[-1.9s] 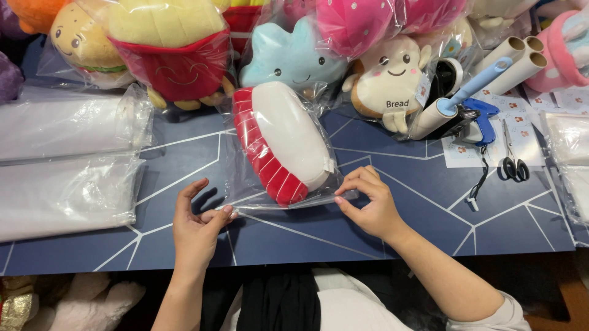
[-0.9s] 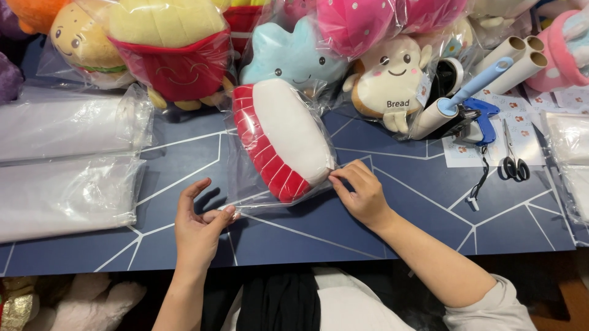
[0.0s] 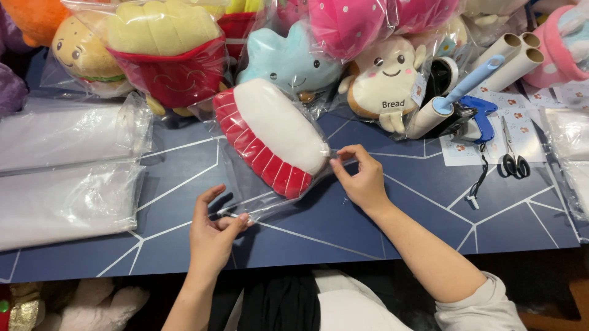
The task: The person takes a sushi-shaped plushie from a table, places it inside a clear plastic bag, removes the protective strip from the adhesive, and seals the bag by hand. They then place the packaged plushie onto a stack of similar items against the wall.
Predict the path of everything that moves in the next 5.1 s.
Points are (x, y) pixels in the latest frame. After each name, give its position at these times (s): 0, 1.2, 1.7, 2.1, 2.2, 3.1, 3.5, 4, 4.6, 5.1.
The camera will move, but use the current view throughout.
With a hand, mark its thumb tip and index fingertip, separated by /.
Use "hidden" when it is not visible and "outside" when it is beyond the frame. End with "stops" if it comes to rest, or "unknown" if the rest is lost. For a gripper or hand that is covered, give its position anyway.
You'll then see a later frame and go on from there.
red and white sushi plushie in clear plastic bag: (271, 138) (288, 143) (317, 148) (319, 147) (319, 147) (318, 147) (318, 146) (317, 145) (316, 144) (311, 148)
left hand: (244, 215)/(219, 189) (255, 223)/(262, 211) (265, 221)/(274, 214) (266, 219)/(270, 212) (264, 223)/(271, 215) (280, 225)/(272, 211) (283, 216)/(281, 217) (275, 221)/(279, 210) (254, 214)/(263, 211) (251, 217)/(256, 216)
right hand: (333, 160)/(340, 156) (358, 171)/(360, 167) (371, 192)/(375, 194) (371, 190)/(374, 192) (370, 190)/(374, 191) (370, 190)/(374, 190) (369, 191)/(371, 191) (372, 191)/(372, 192) (372, 190)/(371, 192) (377, 190)/(377, 192)

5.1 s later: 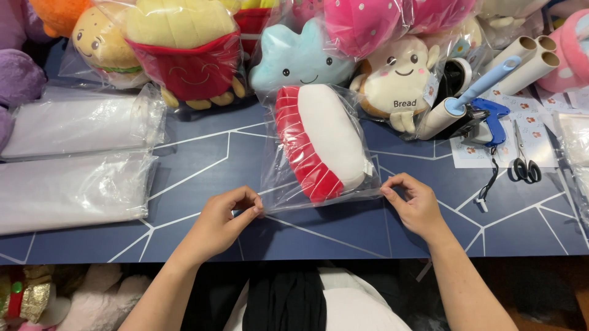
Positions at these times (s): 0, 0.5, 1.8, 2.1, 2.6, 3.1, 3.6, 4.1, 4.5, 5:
left hand: (259, 208)/(264, 207) (279, 235)/(279, 215) (250, 198)/(249, 189) (295, 235)/(292, 214) (268, 206)/(270, 204) (263, 196)/(263, 190) (263, 202)/(261, 191) (273, 215)/(258, 183) (273, 215)/(262, 188) (273, 214)/(262, 188)
right hand: (384, 188)/(384, 189) (383, 183)/(381, 184) (398, 181)/(398, 181) (393, 186)/(394, 185) (382, 182)/(382, 182) (379, 182)/(379, 182) (385, 183)/(384, 178) (497, 103)/(489, 105) (483, 103)/(473, 104) (486, 118)/(492, 120)

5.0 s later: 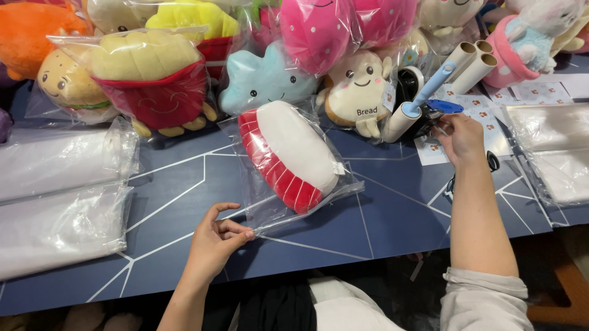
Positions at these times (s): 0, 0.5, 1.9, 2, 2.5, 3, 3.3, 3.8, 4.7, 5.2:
red and white sushi plushie in clear plastic bag: (287, 156) (287, 157) (283, 161) (282, 162) (282, 162) stops
left hand: (253, 232)/(241, 208) (253, 233)/(241, 210) (268, 246)/(264, 238) (268, 247)/(264, 239) (267, 249)/(262, 237) (266, 248)/(261, 236) (266, 249)/(262, 236) (267, 249)/(263, 236) (243, 235)/(232, 222) (239, 235)/(232, 224)
right hand: (443, 118)/(447, 120) (438, 120)/(439, 123) (334, 232)/(325, 228) (313, 241)/(303, 238) (301, 234)/(289, 231) (291, 233)/(287, 218) (289, 232)/(291, 224) (283, 230)/(293, 225) (340, 195)/(348, 179) (345, 193)/(344, 177)

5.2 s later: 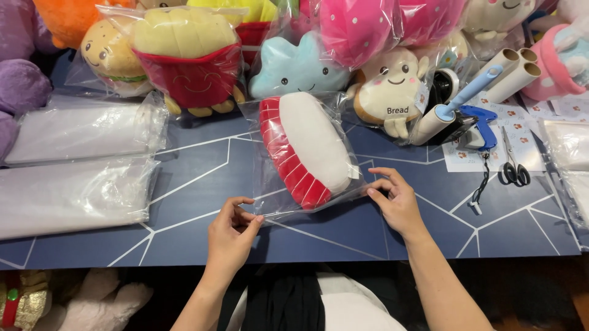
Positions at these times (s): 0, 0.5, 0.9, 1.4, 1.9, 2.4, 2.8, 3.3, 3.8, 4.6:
red and white sushi plushie in clear plastic bag: (305, 150) (302, 148) (318, 127) (307, 133) (304, 147) (316, 131) (310, 113) (311, 108) (310, 134) (312, 138)
left hand: (260, 218)/(255, 206) (265, 219)/(264, 196) (249, 170)/(242, 153) (253, 99)/(260, 87) (249, 116)/(260, 106) (275, 139)/(267, 101) (275, 126)/(258, 98) (278, 130)/(260, 97) (238, 106)/(244, 87) (254, 113)/(254, 105)
right hand: (369, 189)/(370, 172) (323, 220)/(327, 177) (350, 160)/(367, 121) (357, 130)/(344, 125) (364, 118)/(347, 121) (385, 109)/(373, 114) (348, 139)/(349, 124) (354, 145)/(350, 122) (365, 128)/(367, 114) (364, 131)/(366, 116)

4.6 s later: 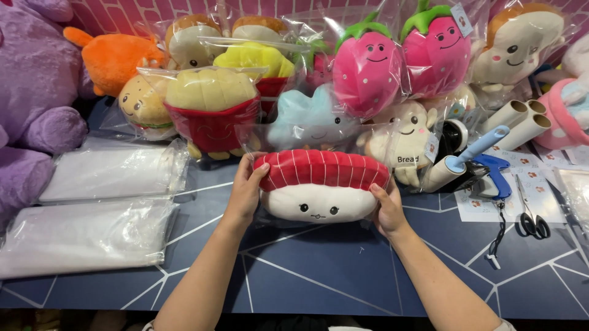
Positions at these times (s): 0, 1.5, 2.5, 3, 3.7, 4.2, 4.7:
red and white sushi plushie in clear plastic bag: (320, 186) (319, 169) (257, 135) (202, 2) (170, 17) (151, 35) (151, 35)
left hand: (266, 163)/(266, 153) (284, 177)/(261, 148) (211, 171)/(167, 119) (167, 39)/outside (125, 25)/outside (102, 56)/(75, 19) (100, 50)/(68, 26)
right hand: (371, 181)/(373, 165) (371, 175)/(382, 158) (322, 149)/(334, 132) (268, 27)/(286, 11) (225, 21)/(243, 12) (204, 32)/(220, 22) (203, 26)/(218, 13)

